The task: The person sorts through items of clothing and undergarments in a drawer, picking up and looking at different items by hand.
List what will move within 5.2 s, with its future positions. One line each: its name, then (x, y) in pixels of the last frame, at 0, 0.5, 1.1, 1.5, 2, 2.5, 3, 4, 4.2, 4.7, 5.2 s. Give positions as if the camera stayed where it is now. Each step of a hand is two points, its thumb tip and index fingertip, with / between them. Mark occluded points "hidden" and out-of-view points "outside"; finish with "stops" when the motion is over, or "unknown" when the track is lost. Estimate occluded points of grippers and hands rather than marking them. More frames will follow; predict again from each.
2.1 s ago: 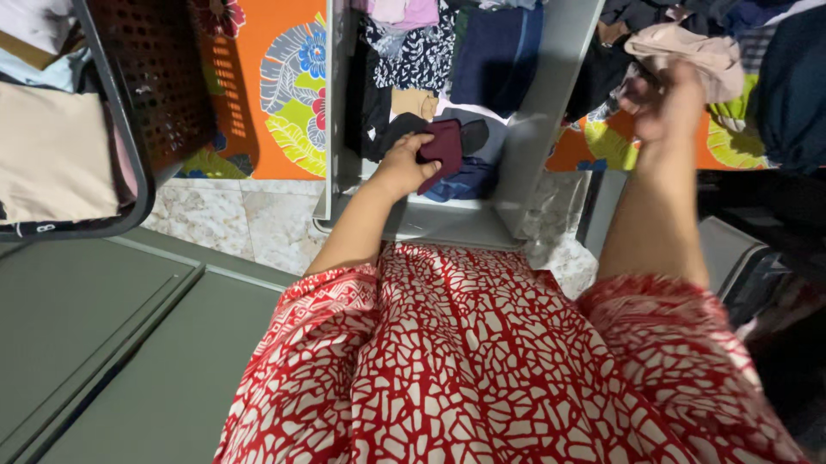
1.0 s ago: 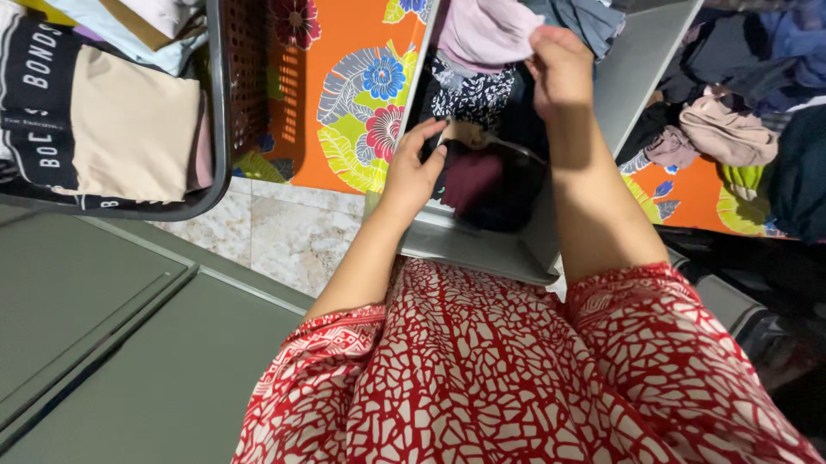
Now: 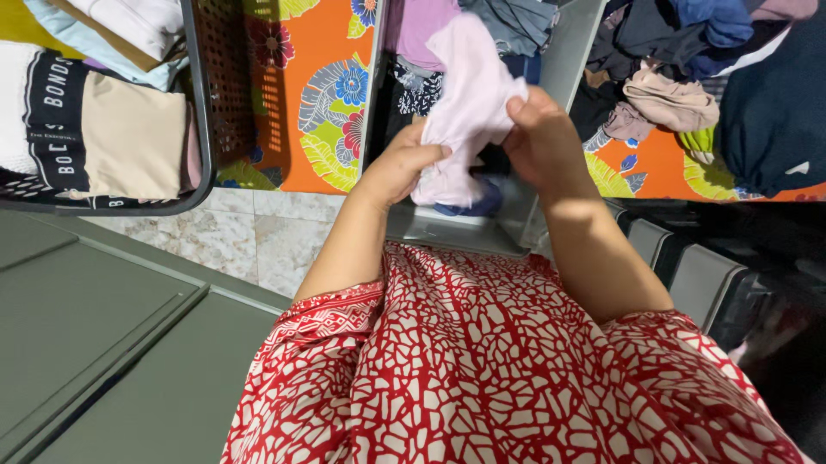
pale pink underwear: (467, 106) (401, 131) (312, 78) (315, 65) stops
lilac-pink underwear: (421, 31) (421, 31) (444, 33) (446, 36) (394, 101) (456, 145) (413, 99) (300, 103) stops
light grey underwear: hidden hidden hidden hidden (428, 26) (428, 26) (428, 26) (440, 36) (449, 28) (402, 137) (307, 61)
left hand: (448, 159)/(468, 137) (372, 120)/(385, 93) (317, 136)/(272, 105) (344, 141)/(327, 111) (361, 108)/(392, 97) (401, 154)/(451, 107) (334, 159)/(342, 118) (368, 125)/(357, 92) (366, 118)/(358, 90) (391, 123)/(400, 86) (324, 121)/(271, 83)
right hand: (514, 98)/(492, 89) (433, 180)/(420, 102) (452, 68)/(453, 49) (459, 61)/(462, 47) (413, 188)/(413, 185) (501, 96)/(477, 93) (451, 66)/(438, 28) (436, 65)/(436, 48) (470, 51)/(469, 36) (424, 119)/(414, 101) (492, 76)/(492, 62)

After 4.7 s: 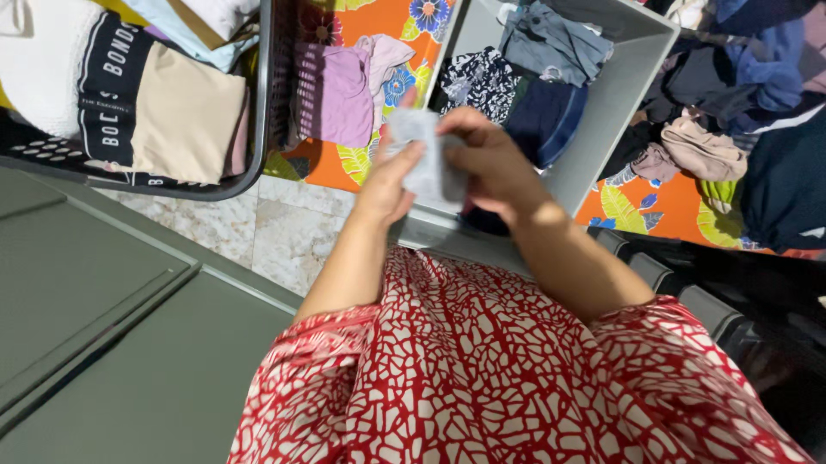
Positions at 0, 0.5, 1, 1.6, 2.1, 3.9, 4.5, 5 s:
light grey underwear: (426, 157) (330, 68) (315, 63) stops
navy and white patterned underwear: (480, 82) (480, 82) (456, 77) (529, 191) (611, 235) hidden hidden hidden
folded navy garments: (545, 119) (545, 119) (545, 119) (545, 119) (545, 119) (545, 119) (512, 112) (532, 109)
left hand: (417, 143)/(426, 103) (344, 131)/(293, 89) (438, 162)/(439, 125) (467, 166)/(477, 161) (499, 161)/(484, 136) (373, 123)/(370, 99) (419, 142)/(424, 124) (439, 158)/(444, 144)
right hand: (454, 145)/(445, 125) (512, 93)/(512, 78) (466, 112)/(483, 78) (492, 219)/(501, 194) (558, 202)/(565, 183) (522, 45)/(530, 11) (514, 120)/(537, 79) (493, 110)/(494, 101)

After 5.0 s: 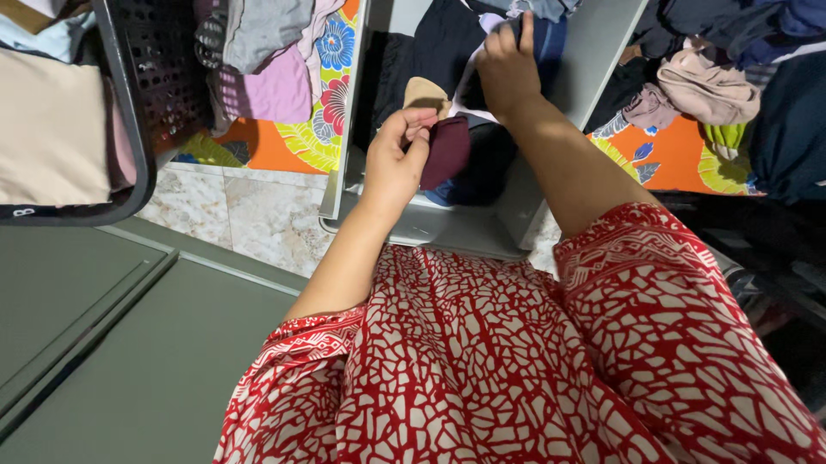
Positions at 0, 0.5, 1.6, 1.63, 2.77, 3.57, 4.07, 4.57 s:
bundle of blue-grey, white and teal underwear: (536, 8) (536, 8) (536, 8) (536, 8) outside outside (509, 5) (493, 193)
folded navy garments: (532, 64) (531, 78) (536, 77) (536, 77) (508, 77) stops
left hand: (427, 130)/(432, 113) (433, 133)/(436, 115) (438, 145)/(444, 128) (438, 146)/(444, 128) (418, 133)/(423, 115) (420, 130)/(426, 111) (425, 131)/(430, 115) (432, 136)/(458, 110)
right hand: (487, 67)/(488, 56) (518, 95)/(517, 82) (508, 108)/(511, 103) (508, 108)/(511, 102) (493, 11)/outside (492, 2)/outside (511, 40)/(533, 9) (504, 198)/(484, 151)

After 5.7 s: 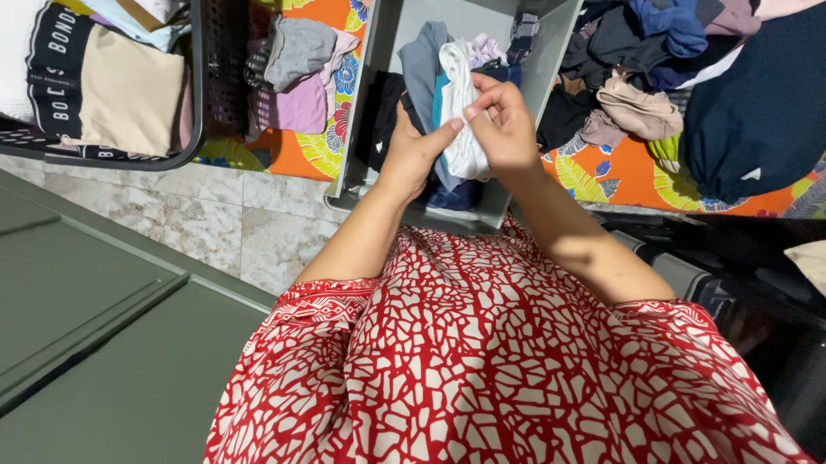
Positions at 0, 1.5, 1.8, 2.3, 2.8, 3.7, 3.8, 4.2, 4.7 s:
bundle of blue-grey, white and teal underwear: (449, 103) (457, 103) (461, 98) (455, 101) (473, 95) (444, 107) (447, 83) (435, 22) (418, 25)
left hand: (452, 120)/(431, 86) (410, 109)/(399, 73) (414, 105)/(401, 73) (421, 96)/(430, 78) (423, 93)/(455, 74) (409, 139)/(404, 117) (403, 133)/(400, 112) (375, 115)/(377, 95) (382, 109)/(389, 91)
right hand: (470, 115)/(478, 102) (548, 105)/(513, 67) (523, 124)/(511, 70) (484, 123)/(477, 76) (512, 99)/(480, 88) (464, 116)/(452, 117) (466, 90)/(453, 91) (447, 15)/(466, 4) (407, 36)/outside

